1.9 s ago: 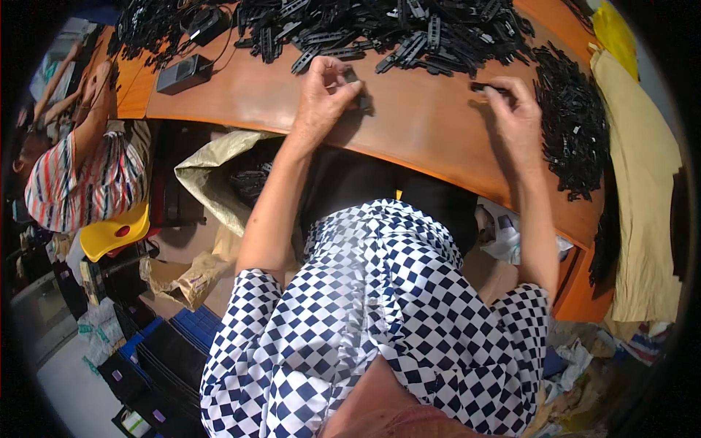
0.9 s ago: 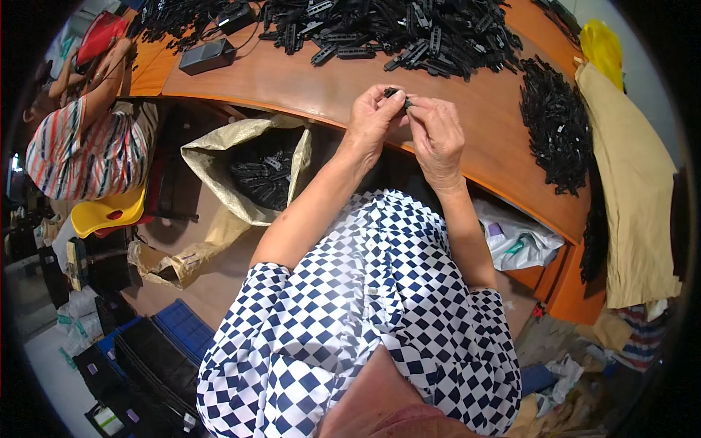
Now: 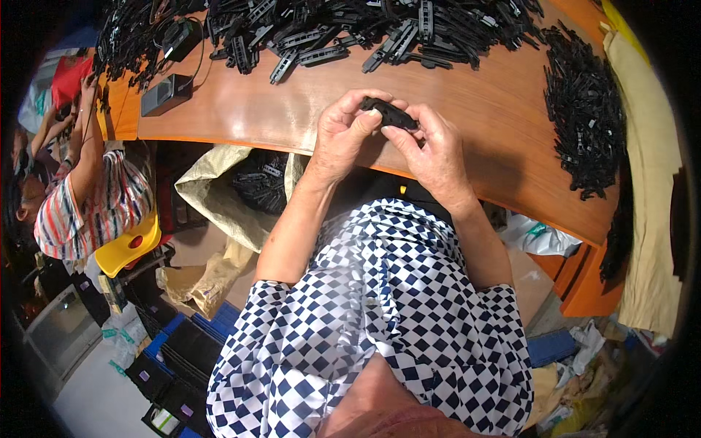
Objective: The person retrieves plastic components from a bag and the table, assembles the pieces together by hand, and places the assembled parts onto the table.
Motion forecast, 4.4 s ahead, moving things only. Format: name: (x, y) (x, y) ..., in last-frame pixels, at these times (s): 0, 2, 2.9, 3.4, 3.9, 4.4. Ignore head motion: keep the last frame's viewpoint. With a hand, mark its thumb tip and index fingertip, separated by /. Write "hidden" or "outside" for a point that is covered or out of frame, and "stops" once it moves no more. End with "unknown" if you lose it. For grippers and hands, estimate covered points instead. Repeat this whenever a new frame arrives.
black plastic clip housing: (389, 113) hidden (375, 125) (377, 117) (352, 115) (343, 124)
black plastic clip housing: (323, 55) (322, 56) (406, 103) (400, 99) (388, 112) (381, 124)
small black plastic insert: hidden hidden (431, 100) (410, 105) hidden hidden
left hand: (378, 113)/(386, 97) (306, 70)/(304, 52) (401, 105)/(401, 86) (406, 111)/(400, 92) (380, 105)/(387, 90) (372, 125)/(377, 105)
right hand: (385, 131)/(400, 117) (567, 160)/(569, 145) (436, 115)/(445, 115) (420, 118)/(420, 112) (400, 132)/(424, 106) (381, 141)/(394, 121)

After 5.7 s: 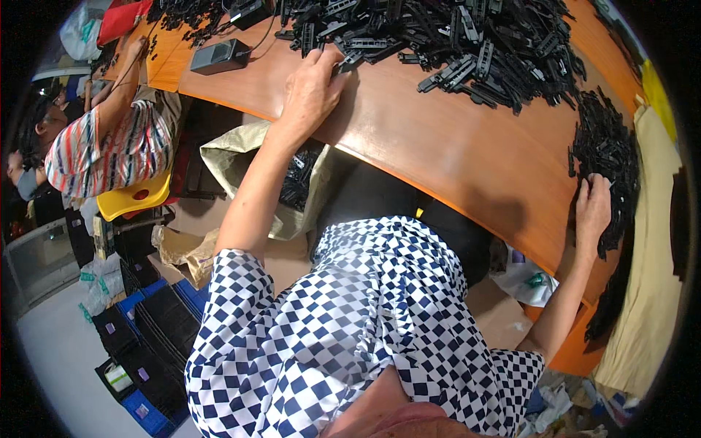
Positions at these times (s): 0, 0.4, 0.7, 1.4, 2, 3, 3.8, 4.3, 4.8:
black plastic clip housing: (348, 62) (364, 68) (450, 120) (445, 122) (442, 131) (463, 142) (459, 144) (427, 139) (416, 134)
small black plastic insert: hidden (579, 139) (511, 136) (455, 133) hidden hidden hidden hidden hidden
small black plastic insert: hidden hidden hidden hidden hidden hidden hidden (569, 180) (523, 155)
left hand: (344, 72)/(339, 60) (360, 81)/(357, 59) (445, 136)/(446, 100) (459, 148)/(451, 106) (450, 132)/(455, 122) (444, 141)/(456, 130) (420, 113)/(437, 114) (412, 115)/(438, 98) (404, 113)/(422, 104)
right hand: (587, 179)/(592, 178) (573, 149)/(582, 136) (511, 141)/(518, 131) (456, 146)/(459, 141) (453, 151)/(458, 143) (439, 156)/(455, 146) (570, 209)/(577, 208) (569, 184)/(573, 177) (535, 162)/(529, 140)

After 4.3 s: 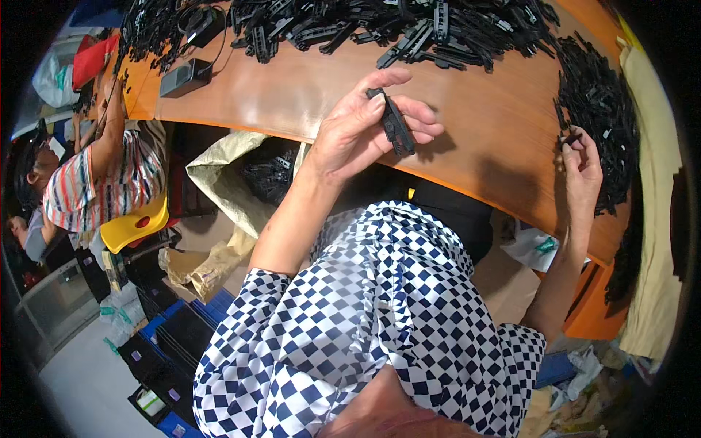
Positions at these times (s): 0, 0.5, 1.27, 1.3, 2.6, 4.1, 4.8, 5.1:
black plastic clip housing: (392, 122) (380, 113) (387, 141) (386, 141) (390, 158) hidden hidden hidden
small black plastic insert: (571, 139) (514, 118) (509, 136) (509, 136) (509, 136) (465, 116) (326, 178) hidden
black plastic clip housing: hidden hidden hidden hidden hidden (426, 99) (352, 126) (332, 99)
left hand: (376, 97)/(405, 73) (365, 97)/(385, 84) (372, 149)/(393, 126) (372, 152)/(392, 127) (373, 175)/(404, 132) (434, 87)/(440, 80) (338, 112)/(360, 123) (346, 96)/(344, 77)
right hand: (571, 144)/(574, 135) (530, 123)/(520, 101) (389, 160)/(404, 137) (389, 160)/(404, 138) (385, 170)/(407, 162) (485, 121)/(484, 109) (374, 134)/(367, 130) (357, 108)/(356, 105)

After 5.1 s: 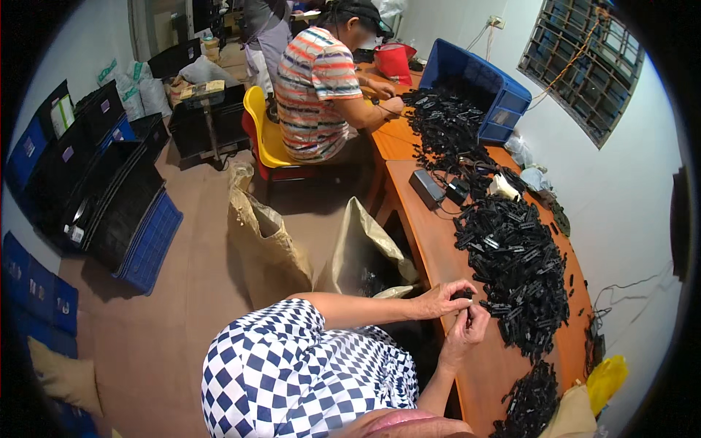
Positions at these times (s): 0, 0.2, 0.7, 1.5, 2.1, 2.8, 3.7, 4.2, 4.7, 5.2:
black plastic clip housing: (462, 296) (459, 297) (465, 301) (452, 306) hidden hidden hidden hidden hidden hidden
black plastic clip housing: hidden hidden hidden hidden hidden (490, 305) (466, 335) (479, 341) (481, 331) (476, 330)
small black plastic insert: hidden hidden hidden hidden hidden hidden hidden (505, 363) (486, 342) (477, 339)
left hand: (470, 302)/(473, 294) (466, 301)/(470, 299) (461, 295)/(471, 291) (452, 295)/(461, 293) (479, 304)/(480, 298) (481, 304)/(484, 301) (462, 331)/(471, 328) (478, 338)/(482, 333) stops
right hand: (465, 309)/(468, 308) (461, 311)/(465, 309) (455, 304)/(472, 297) (443, 312)/(457, 308) (480, 388)/(482, 389) (497, 398)/(499, 400) (497, 407)/(501, 407) (510, 363)/(510, 361) (483, 348)/(490, 348) (474, 344)/(479, 343)

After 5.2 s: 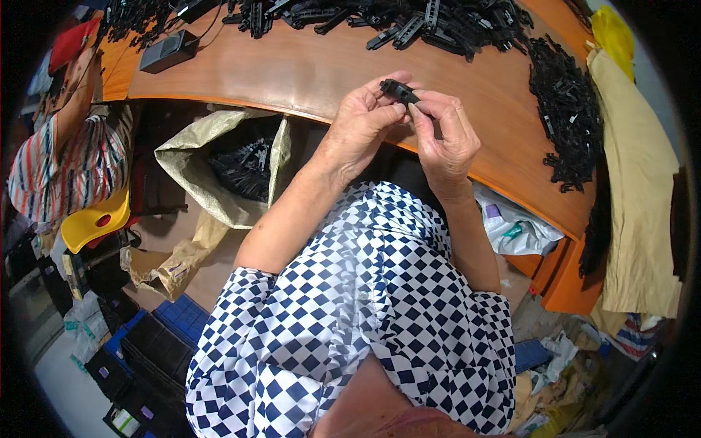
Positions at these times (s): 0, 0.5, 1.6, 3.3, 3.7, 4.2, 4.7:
black plastic clip housing: (398, 91) (398, 98) (382, 49) (384, 133) (397, 105) (394, 100) (393, 140)
black plastic clip housing: (409, 32) (409, 32) (409, 32) (419, 107) (420, 91) (425, 105) (419, 116)
left hand: (407, 102)/(410, 78) (397, 91)/(403, 82) (408, 53)/(403, 48) (416, 101)/(419, 106) (432, 102)/(427, 85) (422, 103)/(425, 91) (415, 111)/(420, 91)
right hand: (416, 109)/(421, 105) (410, 115)/(422, 106) (504, 150)/(516, 145) (434, 132)/(434, 117) (428, 113)/(437, 100) (412, 125)/(426, 114) (410, 127)/(422, 114)

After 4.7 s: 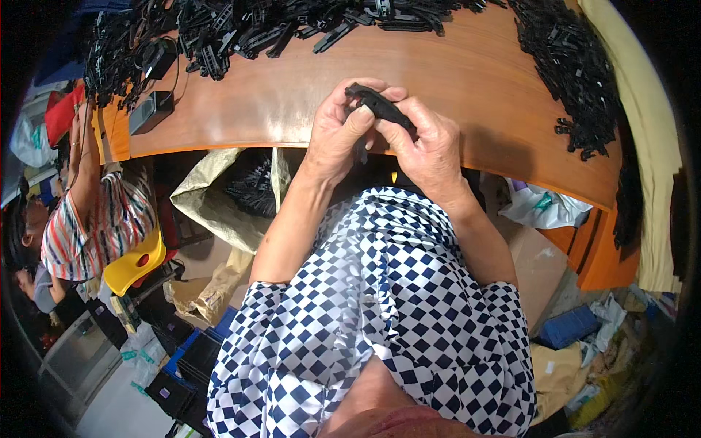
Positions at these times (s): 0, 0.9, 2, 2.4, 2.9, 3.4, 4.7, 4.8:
black plastic clip housing: (360, 142) (348, 165) hidden hidden hidden hidden hidden hidden
black plastic clip housing: (382, 109) (365, 132) hidden hidden hidden hidden hidden hidden
black plastic clip housing: hidden hidden hidden outside (377, 72) (370, 84) (372, 116) (371, 116)
small black plastic insert: hidden hidden hidden (517, 51) (462, 42) (459, 53) (397, 121) (384, 124)
left hand: (371, 108)/(378, 83) (343, 124)/(369, 109) (348, 39)/(343, 25) (370, 8)/outside (373, 71)/(378, 62) (351, 79)/(370, 71) (369, 97)/(385, 103) (370, 98)/(384, 106)
right hand: (377, 124)/(387, 106) (362, 144)/(383, 138) (544, 78)/(551, 77) (513, 66)/(518, 40) (464, 65)/(461, 56) (470, 52)/(469, 47) (396, 129)/(390, 123) (391, 138)/(385, 132)

